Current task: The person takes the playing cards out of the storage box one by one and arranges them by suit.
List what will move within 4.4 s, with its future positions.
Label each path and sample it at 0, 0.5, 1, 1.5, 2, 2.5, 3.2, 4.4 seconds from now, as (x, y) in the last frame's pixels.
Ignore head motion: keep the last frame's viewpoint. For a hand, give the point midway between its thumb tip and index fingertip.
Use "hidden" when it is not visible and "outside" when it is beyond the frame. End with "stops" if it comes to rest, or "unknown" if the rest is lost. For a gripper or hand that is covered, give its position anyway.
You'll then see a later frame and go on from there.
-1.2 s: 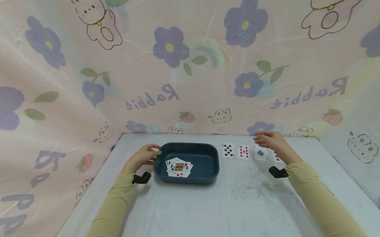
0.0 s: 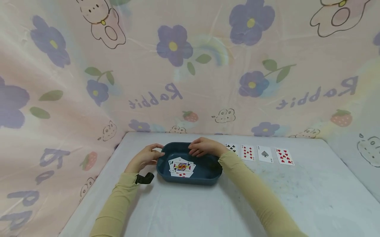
jack of spades playing card: (182, 167) (180, 169) (175, 172) (180, 172) (185, 165) (190, 160) (193, 155) (256, 161)
queen of diamonds playing card: hidden hidden hidden hidden (183, 172) (189, 153) (193, 165) (193, 165)
right hand: (190, 149) (185, 160) (184, 167) (190, 167) (195, 159) (201, 156) (204, 152) (268, 170)

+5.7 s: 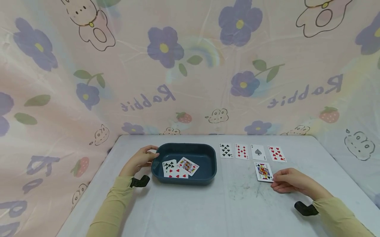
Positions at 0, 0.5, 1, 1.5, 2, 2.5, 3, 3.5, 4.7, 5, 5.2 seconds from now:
queen of diamonds playing card: (188, 166) (188, 166) (188, 166) (188, 166) (188, 166) (188, 166) (188, 166) (181, 173) (183, 167) (184, 161) (185, 158)
right hand: (275, 181) (276, 180) (277, 177) (249, 155) (210, 143) (190, 147) (187, 155) (182, 163) (189, 163) (192, 159) (193, 158)

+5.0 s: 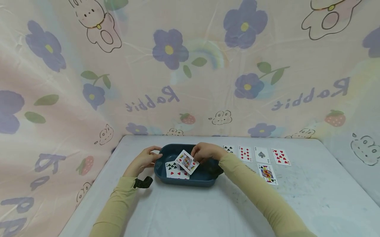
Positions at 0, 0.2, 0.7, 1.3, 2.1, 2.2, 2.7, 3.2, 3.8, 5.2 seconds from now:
queen of diamonds playing card: (187, 162) (188, 159) (193, 154) (216, 154) (249, 171) stops
right hand: (195, 160) (196, 159) (201, 154) (224, 156) (259, 173) (260, 174) (258, 174) (258, 175) (259, 174) (261, 168)

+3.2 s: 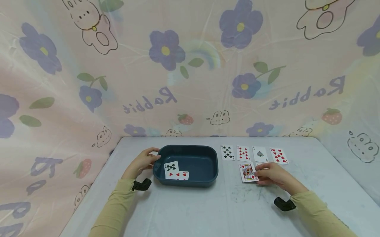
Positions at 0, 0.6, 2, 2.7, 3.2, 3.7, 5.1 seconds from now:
six of hearts playing card: (178, 174) (178, 174) (178, 174) (178, 174) (178, 174) (178, 174) (183, 166)
right hand: (257, 174) (257, 174) (260, 168) (218, 144) (190, 148) (182, 163) (189, 163)

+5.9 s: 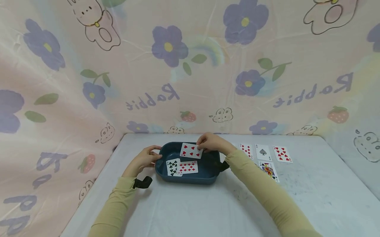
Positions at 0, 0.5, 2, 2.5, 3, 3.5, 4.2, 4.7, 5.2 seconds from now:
six of hearts playing card: (191, 151) (209, 148) (291, 169) (292, 174) (292, 174) stops
right hand: (199, 149) (219, 148) (303, 175) (304, 179) (304, 179) (304, 180) (299, 173) (293, 174) (250, 151)

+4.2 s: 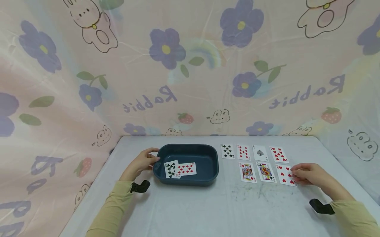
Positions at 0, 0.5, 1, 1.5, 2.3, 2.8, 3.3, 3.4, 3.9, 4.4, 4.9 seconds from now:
ten of diamonds playing card: (186, 169) (186, 169) (186, 169) (186, 169) (185, 170) (185, 170) (186, 171) (184, 167) (195, 145) (227, 142) (246, 159)
right hand: (295, 173) (290, 173) (247, 152) (202, 148) (189, 166) (190, 170) (190, 167) (188, 164) (201, 146) (234, 147) (253, 155)

